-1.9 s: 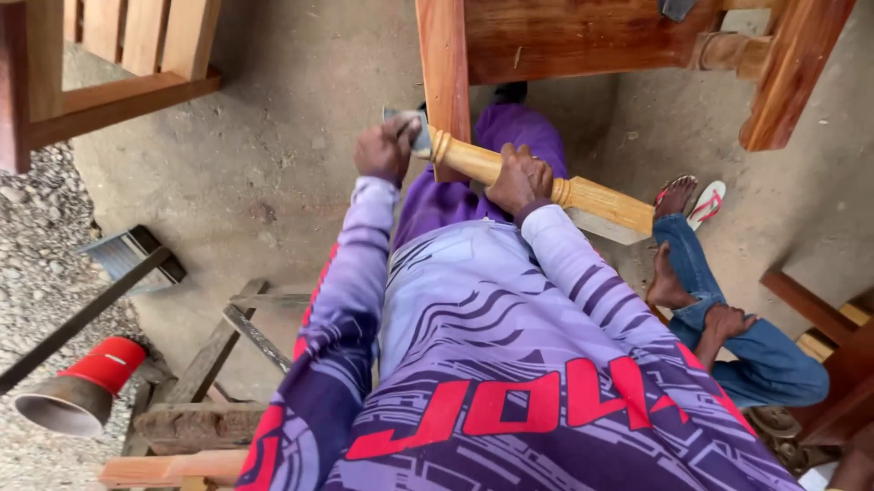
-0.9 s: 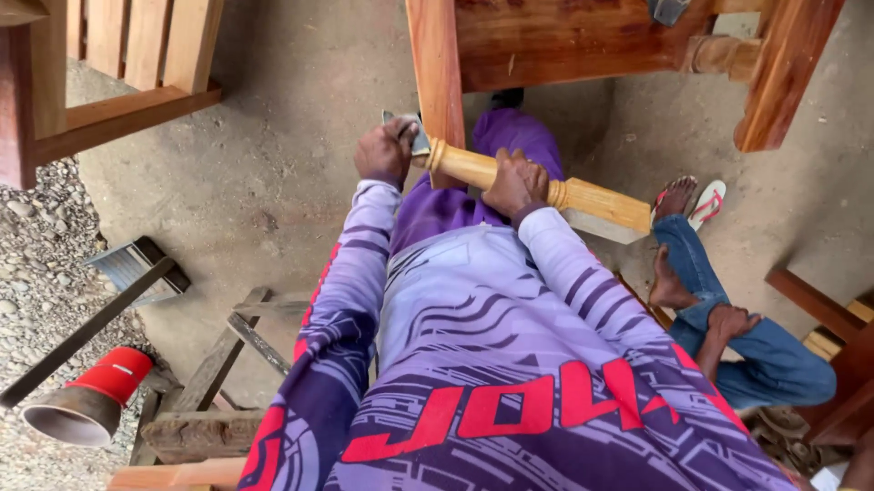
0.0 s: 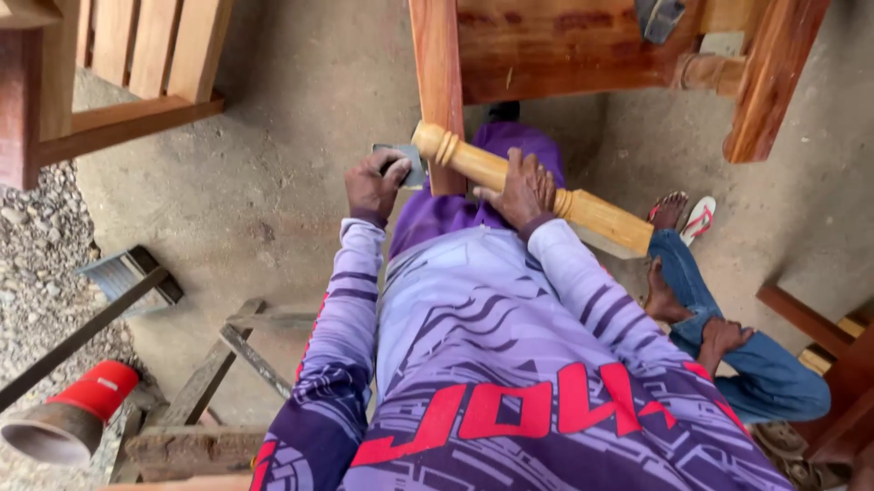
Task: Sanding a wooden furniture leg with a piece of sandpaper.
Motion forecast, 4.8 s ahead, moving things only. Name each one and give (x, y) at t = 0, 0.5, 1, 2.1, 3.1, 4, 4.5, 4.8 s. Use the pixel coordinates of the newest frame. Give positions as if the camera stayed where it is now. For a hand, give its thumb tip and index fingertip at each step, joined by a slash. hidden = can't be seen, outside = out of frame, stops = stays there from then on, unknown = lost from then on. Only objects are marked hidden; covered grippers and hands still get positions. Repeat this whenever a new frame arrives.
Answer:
folded grey sandpaper piece: (403, 164) (417, 165) (412, 153) (426, 148) (408, 157) (417, 148) stops
left hand: (404, 163)/(401, 160) (420, 167)/(416, 149) (417, 154)/(421, 141) (425, 152)/(429, 144) (404, 149)/(409, 143) (412, 142)/(416, 136) stops
right hand: (477, 194)/(511, 157) (486, 203)/(503, 170) (486, 199)/(501, 171) (486, 192)/(501, 168) (485, 194)/(500, 172) stops

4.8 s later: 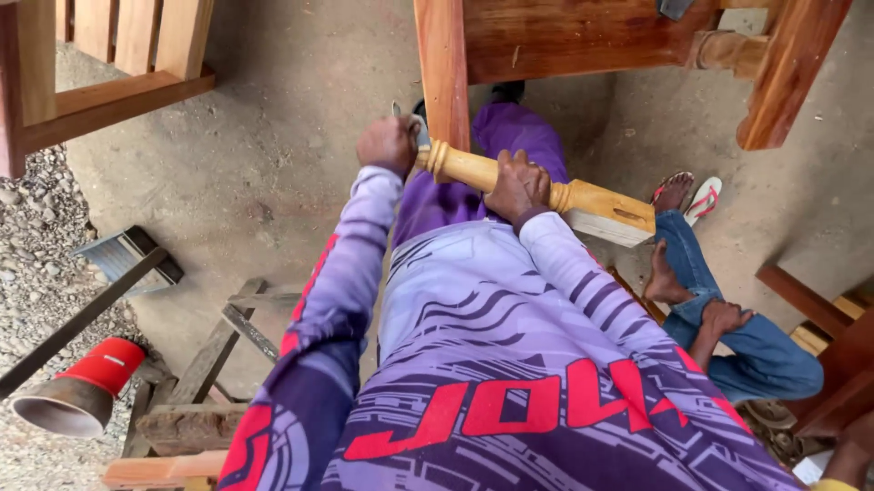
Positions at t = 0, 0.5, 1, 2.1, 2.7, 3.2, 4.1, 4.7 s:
turned light wooden furniture leg: (530, 188) (537, 182) (536, 179) (538, 177) (542, 173) (539, 171) (530, 176) (526, 180)
folded grey sandpaper piece: (417, 131) (420, 148) (427, 154) (425, 151) (427, 142) (419, 150) (417, 115) (413, 132)
left hand: (415, 122)/(414, 122) (425, 148)/(428, 139) (429, 149)/(430, 138) (425, 134)/(425, 119) (433, 131)/(436, 121) (414, 143)/(421, 129) (417, 111)/(421, 103) (416, 120)/(407, 119)

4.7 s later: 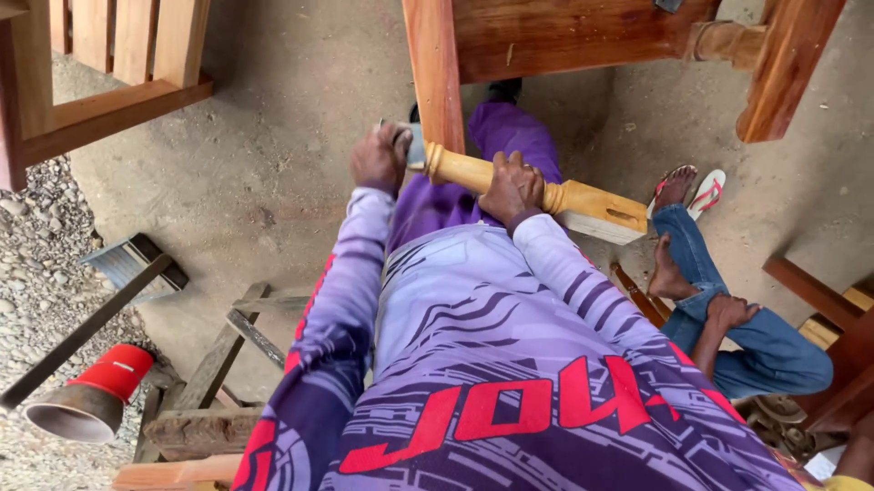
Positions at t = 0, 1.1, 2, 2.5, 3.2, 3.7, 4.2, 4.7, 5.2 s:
left hand: (413, 132)/(403, 130) (402, 118)/(390, 124) (414, 135)/(405, 123) (416, 128)/(408, 124) (417, 124)/(409, 124) (412, 122)/(405, 124) (415, 125)/(402, 123) (417, 126)/(405, 126) (423, 117)/(413, 118)

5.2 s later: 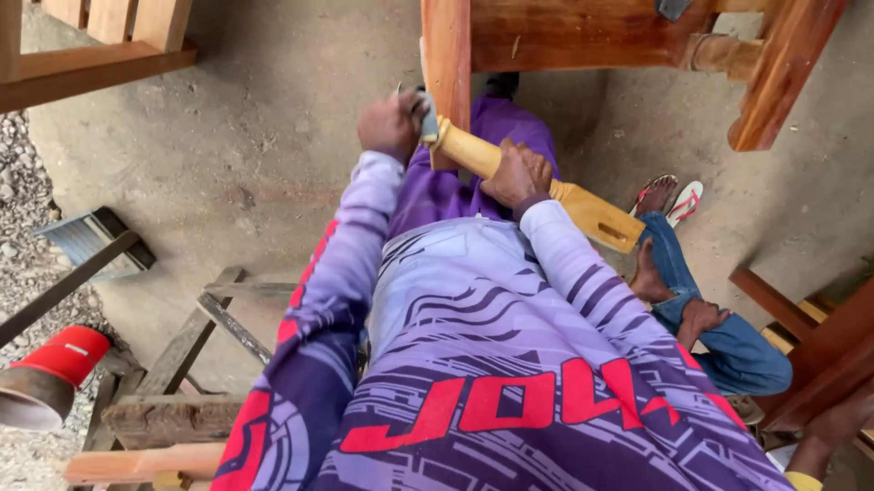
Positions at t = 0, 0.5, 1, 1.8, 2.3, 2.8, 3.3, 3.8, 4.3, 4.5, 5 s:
left hand: (429, 102)/(419, 102) (436, 120)/(431, 114) (435, 116)/(433, 109) (414, 134)/(409, 122) (438, 136)/(427, 112) (426, 127)/(425, 107) (437, 117)/(430, 102) (434, 118)/(430, 110) (425, 112)/(426, 98) (427, 128)/(423, 113) (439, 124)/(438, 109)
right hand: (492, 178)/(504, 155) (485, 176)/(504, 149) (487, 169)/(499, 147) (484, 171)/(495, 147) (487, 171)/(499, 148) (486, 174)/(498, 152) (486, 174)/(498, 152) (487, 174)/(497, 149) (484, 174)/(494, 148) (473, 189)/(492, 153) (485, 177)/(495, 152)

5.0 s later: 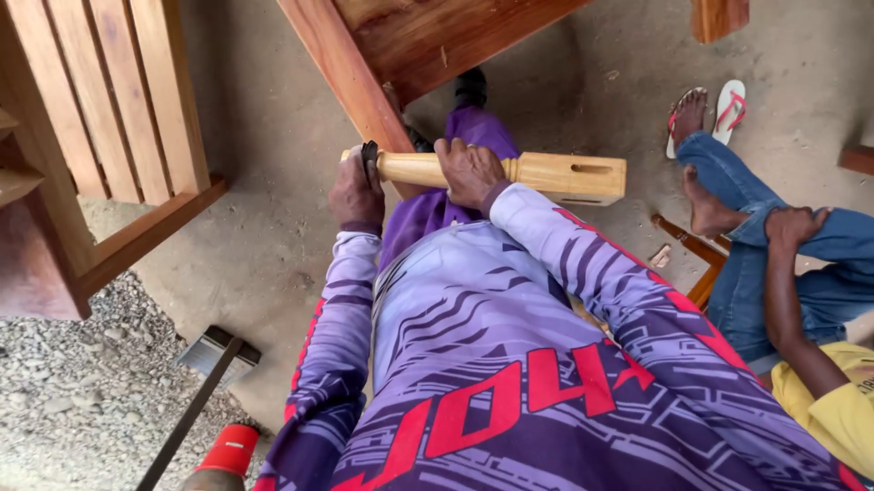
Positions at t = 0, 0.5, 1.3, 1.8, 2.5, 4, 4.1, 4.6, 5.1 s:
left hand: (377, 158)/(370, 145) (388, 156)/(379, 158) (370, 168)/(360, 171) (375, 161)/(360, 156) (379, 155)/(363, 156) (377, 142)/(369, 139) (378, 144)/(370, 141) (368, 154)/(362, 153) (370, 143)/(362, 137)

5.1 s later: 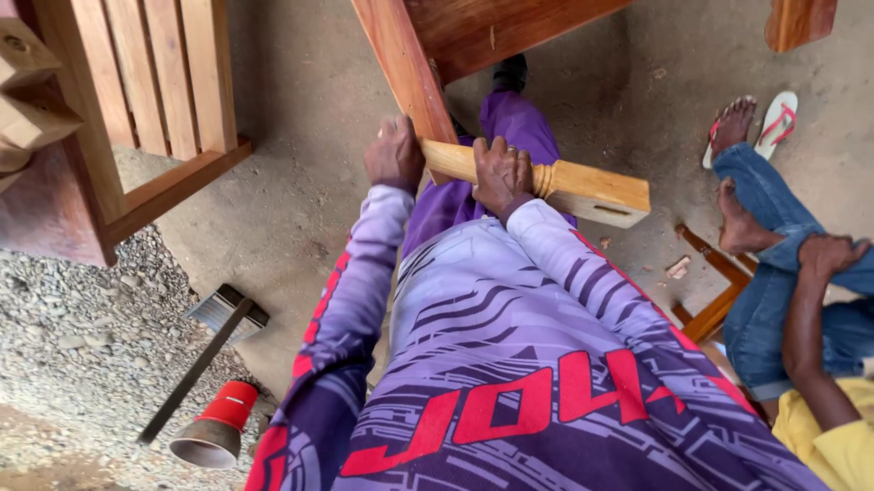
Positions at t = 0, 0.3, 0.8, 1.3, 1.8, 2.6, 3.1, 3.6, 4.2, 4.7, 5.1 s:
folded grey sandpaper piece: (408, 151) (408, 152) (408, 154) hidden hidden hidden hidden hidden hidden (387, 159) hidden
left hand: (411, 137)/(404, 130) (410, 136)/(404, 131) (406, 160)/(400, 155) (417, 143)/(410, 131) (411, 152)/(406, 145) (421, 127)/(411, 126) (419, 120)/(411, 117) (416, 143)/(411, 137) (413, 126)/(410, 122) (389, 166)/(384, 157) (416, 133)/(410, 126)
right hand: (484, 180)/(484, 152) (483, 177)/(483, 155) (481, 194)/(487, 160) (481, 197)/(486, 160) (479, 195)/(485, 159) (474, 181)/(485, 141) (490, 173)/(489, 147) (498, 167)/(489, 139) (489, 177)/(488, 149) (480, 190)/(487, 150) (482, 195)/(482, 158)

